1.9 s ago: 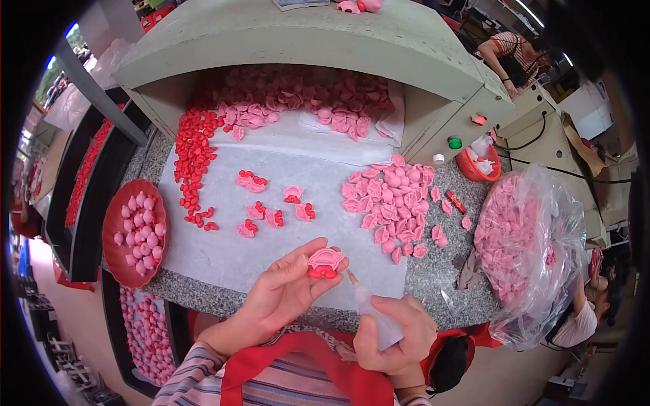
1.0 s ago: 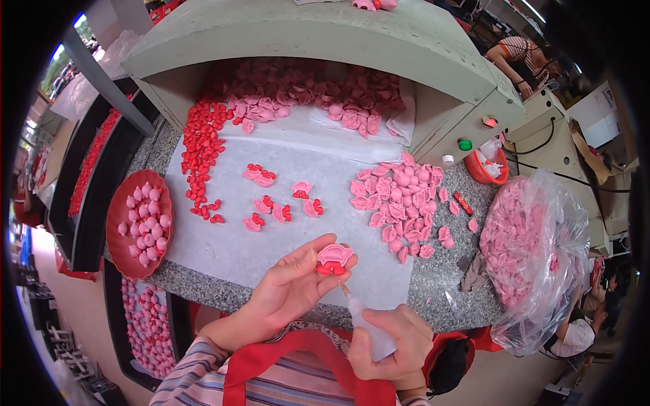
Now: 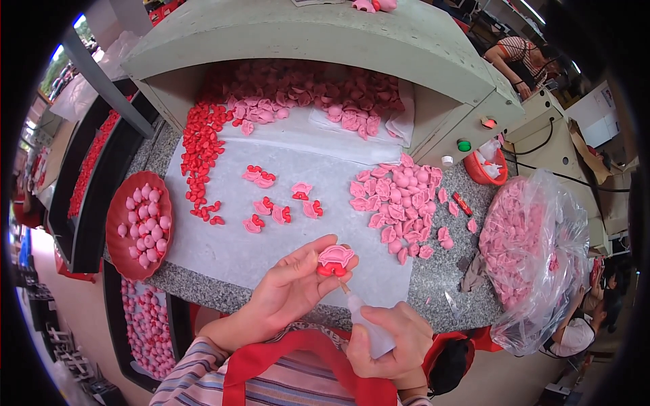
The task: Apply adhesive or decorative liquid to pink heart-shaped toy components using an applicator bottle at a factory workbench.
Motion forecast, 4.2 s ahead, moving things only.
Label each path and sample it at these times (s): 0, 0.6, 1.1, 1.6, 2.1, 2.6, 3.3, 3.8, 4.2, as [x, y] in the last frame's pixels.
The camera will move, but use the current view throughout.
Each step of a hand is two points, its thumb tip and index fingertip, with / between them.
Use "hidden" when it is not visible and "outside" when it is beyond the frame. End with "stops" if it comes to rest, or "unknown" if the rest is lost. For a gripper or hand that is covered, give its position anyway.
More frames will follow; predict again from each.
translucent applicator bottle: hidden [373, 333] [371, 327] [371, 329] [371, 331] [371, 337] [371, 346] [404, 321] [453, 249]

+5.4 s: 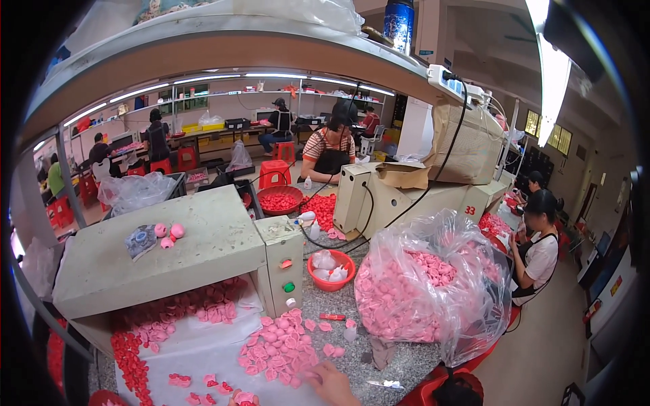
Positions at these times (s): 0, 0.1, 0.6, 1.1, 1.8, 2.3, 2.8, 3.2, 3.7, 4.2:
pink toy half-shell with red feet: [246, 399] [245, 398] [243, 397] [244, 400] [245, 402] outside outside outside stops
plain pink toy half-shell: hidden hidden hidden hidden hidden [312, 387] [306, 394] outside stops
left hand: [240, 403]/[235, 394] [236, 403]/[232, 393] [233, 402]/[232, 391] [225, 402]/[229, 392] outside/[229, 389] outside/[238, 396] outside/[243, 399] outside/[240, 399] outside/[250, 399] [245, 405]/[251, 398]
right hand: [309, 377]/[312, 370] [310, 374]/[312, 366] [308, 383]/[308, 375] outside/[297, 400] [311, 398]/[311, 391] [313, 391]/[308, 382] [312, 393]/[297, 386] outside outside/[300, 404] outside

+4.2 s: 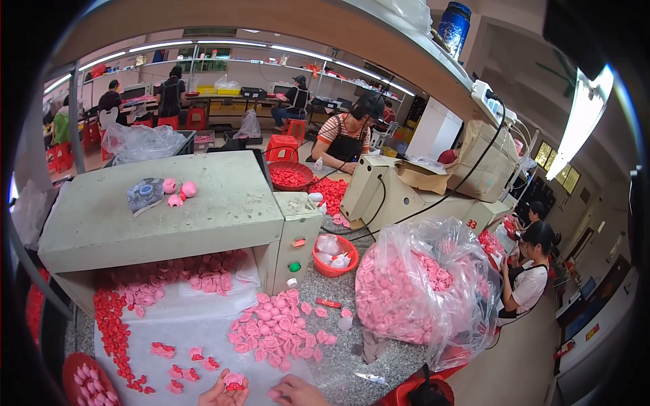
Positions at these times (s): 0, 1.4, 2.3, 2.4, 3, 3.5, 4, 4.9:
pink toy half-shell with red feet: [235, 382] [250, 381] [248, 386] [250, 383] [247, 394] [253, 385] [254, 391] [257, 398]
plain pink toy half-shell: [274, 394] [293, 368] [262, 386] [263, 382] [254, 394] [260, 387] [260, 393] [263, 399]
left hand: [231, 385]/[237, 378] [232, 379]/[243, 368] [232, 383]/[242, 374] [236, 380]/[248, 370] [236, 393]/[246, 381] [238, 386]/[246, 373] [240, 392]/[248, 378] outside/[250, 386]
right hand: [280, 398]/[277, 391] [307, 368]/[283, 359] [267, 392]/[266, 374] [268, 389]/[268, 372] [258, 400]/[258, 384] [262, 395]/[261, 379] [261, 400]/[260, 386] [268, 403]/[265, 393]

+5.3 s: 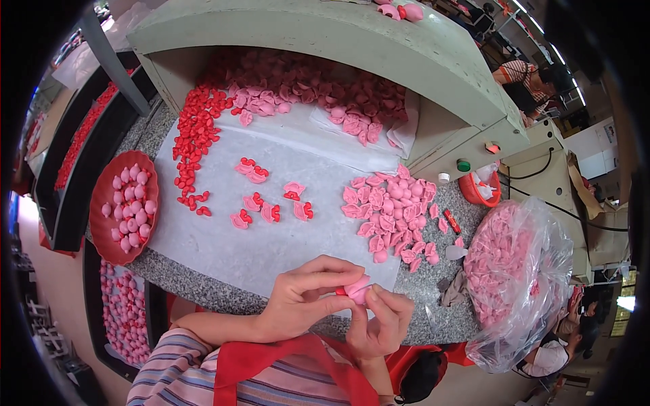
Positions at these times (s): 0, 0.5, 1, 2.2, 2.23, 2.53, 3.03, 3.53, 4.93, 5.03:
pink toy half-shell with red feet: [353, 288] [353, 291] [352, 291] [350, 297] [351, 297] [348, 297] [347, 295] [342, 296] [327, 290] [328, 290]
plain pink toy half-shell: [360, 293] [359, 296] [358, 296] [356, 300] [357, 300] [354, 300] [352, 299] [347, 300] [328, 293] [329, 293]
left hand: [345, 304]/[359, 276] [345, 308]/[360, 278] [343, 306]/[358, 275] [344, 310]/[357, 284] [344, 311]/[358, 285] [341, 309]/[357, 288] [340, 308]/[356, 288] [335, 305]/[350, 286] [306, 288]/[327, 271] [308, 288]/[328, 271]
right hand: [351, 297]/[368, 293] [351, 299]/[366, 296] [350, 300]/[367, 295] [351, 305]/[365, 301] [351, 306]/[365, 301] [345, 304]/[360, 301] [344, 301]/[358, 301] [337, 302]/[359, 302] [332, 306]/[346, 291] [335, 304]/[347, 291]

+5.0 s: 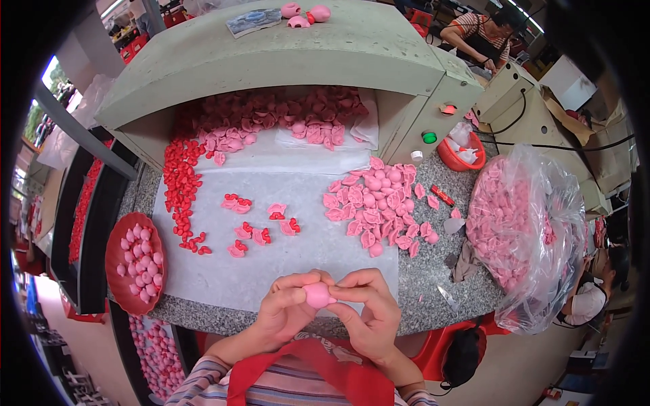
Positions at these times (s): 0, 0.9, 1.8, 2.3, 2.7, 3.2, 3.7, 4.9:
pink toy half-shell with red feet: [317, 293] [326, 296] [320, 295] [321, 288] [318, 288] [328, 280] [338, 284] [310, 285]
plain pink toy half-shell: [318, 296] [328, 299] [321, 298] [322, 291] [319, 291] [329, 283] [339, 286] [305, 286]
left hand: [298, 296]/[312, 276] [312, 301]/[323, 287] [304, 302]/[313, 289] [304, 296]/[315, 283] [300, 293]/[307, 278] [308, 282]/[318, 269] [331, 296]/[332, 273] [311, 303]/[318, 273]
right hand: [328, 306]/[333, 290] [336, 305]/[343, 297] [332, 302]/[340, 298] [332, 297]/[339, 294] [312, 302]/[331, 293] [321, 297]/[345, 285] [340, 294]/[354, 275] [318, 294]/[321, 281]

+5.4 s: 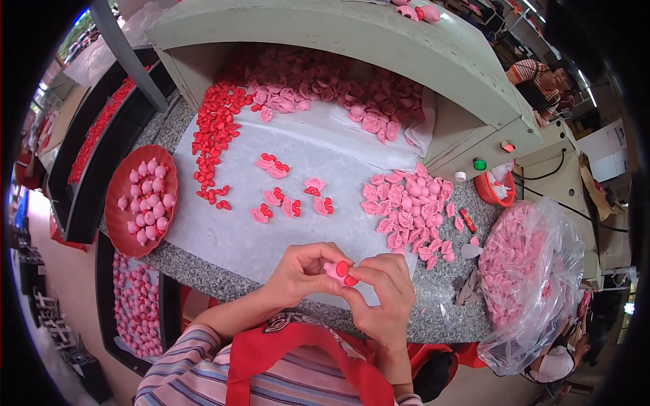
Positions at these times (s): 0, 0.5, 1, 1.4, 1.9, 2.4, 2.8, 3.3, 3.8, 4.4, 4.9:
pink toy half-shell with red feet: [341, 273] [334, 285] [344, 300] [342, 304] [341, 303] [341, 299] [329, 268] [336, 285] [337, 283] [337, 289] [339, 279]
plain pink toy half-shell: [335, 273] [327, 285] [339, 301] [339, 305] [338, 304] [338, 300] [331, 275] [335, 289] [336, 287] [336, 291] [333, 282]
left hand: [340, 287]/[348, 263] [337, 309]/[350, 274] [348, 322]/[352, 291] [345, 317]/[349, 295] [343, 315]/[349, 295] [342, 312]/[348, 292] [328, 275]/[338, 264] [342, 303]/[343, 273] [345, 306]/[346, 267] [340, 307]/[346, 274] [347, 297]/[339, 263]
right hand: [345, 284]/[355, 271] [333, 323]/[368, 255] [305, 313]/[333, 255] [305, 311]/[330, 263] [306, 310]/[330, 263] [304, 309]/[329, 261] [299, 272]/[327, 243] [296, 305]/[322, 244] [296, 310]/[331, 236] [297, 321]/[341, 226] [314, 319]/[334, 233]

